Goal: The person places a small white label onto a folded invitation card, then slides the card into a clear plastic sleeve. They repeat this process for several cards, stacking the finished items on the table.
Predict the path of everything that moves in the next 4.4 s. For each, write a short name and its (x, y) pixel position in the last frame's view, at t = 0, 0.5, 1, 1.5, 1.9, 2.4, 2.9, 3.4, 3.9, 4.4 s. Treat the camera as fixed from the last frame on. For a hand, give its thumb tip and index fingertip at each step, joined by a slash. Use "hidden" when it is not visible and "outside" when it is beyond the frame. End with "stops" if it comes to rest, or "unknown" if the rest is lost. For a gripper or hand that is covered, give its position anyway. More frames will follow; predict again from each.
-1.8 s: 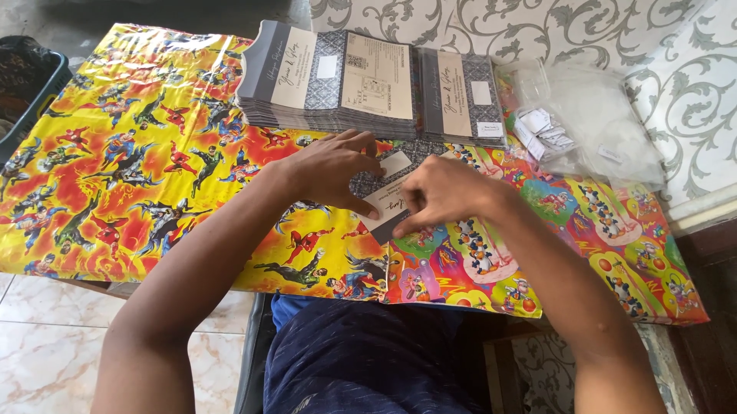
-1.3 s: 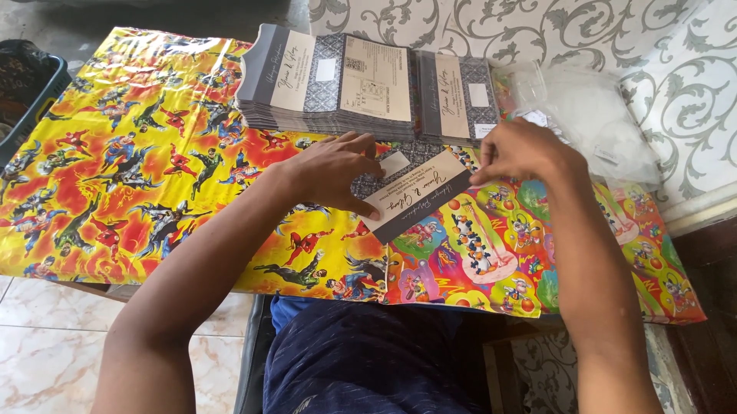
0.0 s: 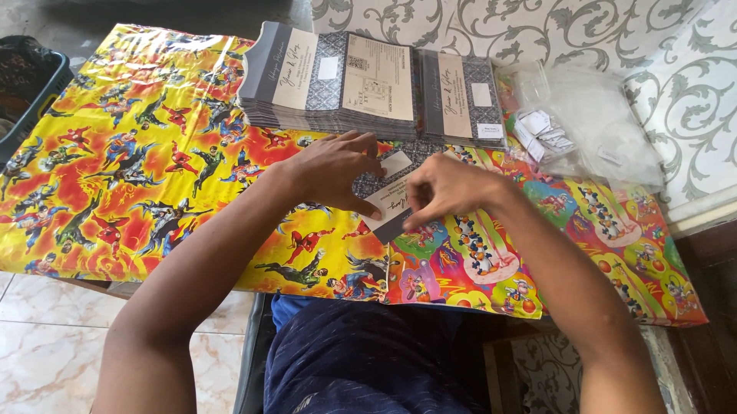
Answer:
folded grey and cream invitation card: (407, 187) (406, 187) (413, 189) (427, 217) (441, 226) (450, 222) (452, 210) stops
left hand: (382, 221)/(387, 178) (383, 221)/(388, 179) (381, 220)/(389, 179) (383, 245)/(401, 205) (395, 246)/(414, 208) (409, 245)/(422, 201) (388, 210)/(388, 200) (386, 207)/(387, 200) (383, 206)/(390, 199) (388, 207)/(392, 202)
right hand: (406, 230)/(419, 219) (390, 237)/(404, 226) (473, 188)/(488, 178) (474, 169)/(482, 165) (487, 184)/(495, 179) (493, 173)/(500, 170) (492, 168)/(499, 166) (399, 177)/(420, 174) (375, 179)/(392, 176) (406, 179)/(426, 172)

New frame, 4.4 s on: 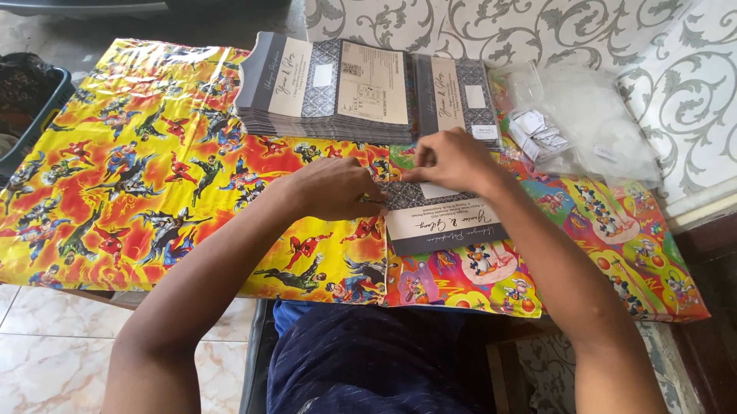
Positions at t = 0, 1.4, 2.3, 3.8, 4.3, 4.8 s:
folded grey and cream invitation card: (444, 213) (452, 209) (450, 212) (455, 213) (446, 173) (472, 163)
left hand: (384, 209)/(388, 205) (385, 208)/(388, 201) (385, 209)/(388, 202) (409, 272)/(418, 229) (407, 170)/(402, 177) (405, 159)/(406, 159)
right hand: (401, 181)/(422, 174) (501, 163)/(504, 160) (421, 179)/(434, 171) (497, 163)/(511, 158) (469, 94)/(484, 96) (402, 147)/(414, 146)

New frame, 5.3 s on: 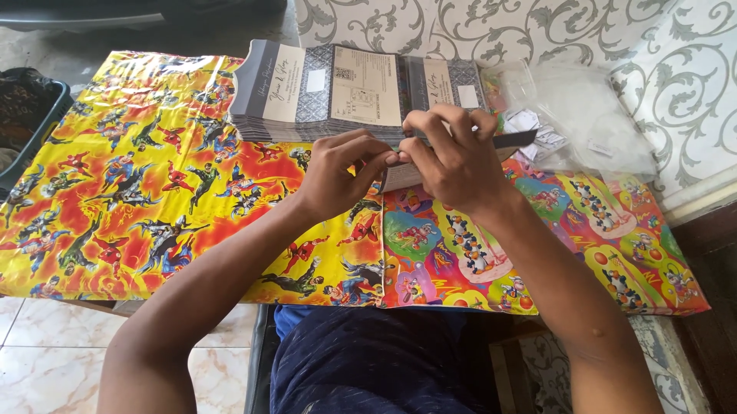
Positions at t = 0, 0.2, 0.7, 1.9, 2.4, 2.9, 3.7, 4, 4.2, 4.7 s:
folded grey and cream invitation card: (455, 158) (429, 160) (377, 132) (392, 161) (448, 163) (469, 179) (457, 174) (407, 152) (380, 138) (362, 113)
left hand: (391, 157)/(396, 158) (383, 144)/(384, 147) (328, 87)/(326, 100) (378, 140)/(374, 143) (389, 157)/(392, 152) (393, 162)/(398, 159) (387, 141)/(392, 142) (367, 124)/(367, 127) (346, 107)/(347, 107) (297, 72)/(297, 72)
right hand: (399, 144)/(411, 147) (408, 138)/(423, 137) (445, 98)/(470, 108) (409, 135)/(421, 134) (398, 145)/(413, 142) (394, 147)/(410, 145) (396, 139)/(417, 135) (405, 125)/(433, 129) (420, 110)/(446, 119) (469, 86)/(476, 97)

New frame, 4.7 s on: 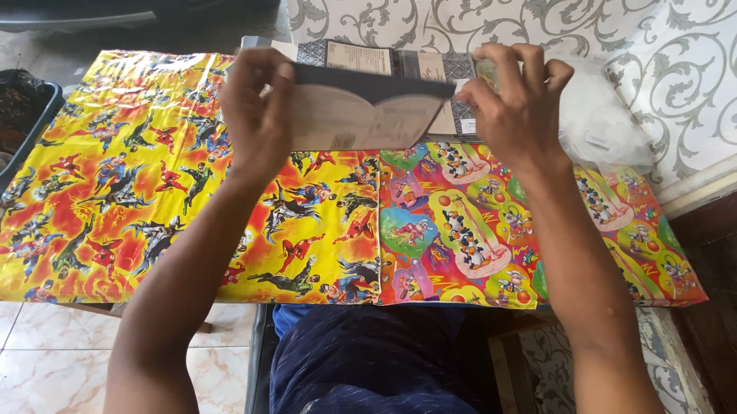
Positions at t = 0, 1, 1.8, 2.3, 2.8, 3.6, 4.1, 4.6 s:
folded grey and cream invitation card: (355, 109) (355, 124) (349, 136) (337, 130) (334, 131) stops
clear plastic sleeve: hidden hidden hidden (567, 109) (573, 114) (542, 86) (479, 84) (405, 131)
left hand: (287, 69)/(287, 69) (389, 195)/(378, 178) (380, 182)/(374, 132) (376, 179)/(359, 124) (378, 181)/(352, 129) (385, 153)/(372, 103) (397, 169)/(394, 113) (389, 165)/(345, 78)
right hand: (464, 80)/(471, 91) (585, 106)/(584, 101) (574, 119)/(592, 111) (547, 125)/(567, 110) (569, 142)/(592, 128) (552, 74)/(533, 63) (484, 93)/(483, 86) (454, 140)/(447, 133)

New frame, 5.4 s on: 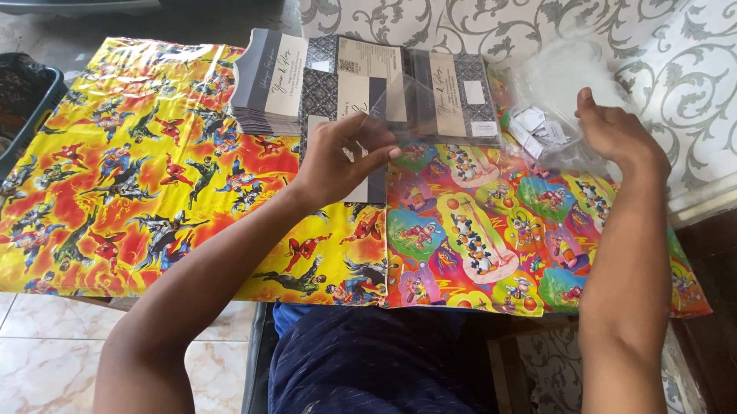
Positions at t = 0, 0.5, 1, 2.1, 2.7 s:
clear plastic sleeve: (409, 115) (419, 137) (430, 146) (426, 168) (428, 168)
left hand: (400, 154)/(387, 143) (389, 139)/(369, 135) (396, 160)/(400, 135) (391, 158)/(382, 158) (390, 150)/(379, 145)
right hand: (583, 86)/(577, 115) (570, 115)/(470, 112) (463, 157)/(453, 127) (470, 133)/(474, 131) (470, 132)/(475, 131)

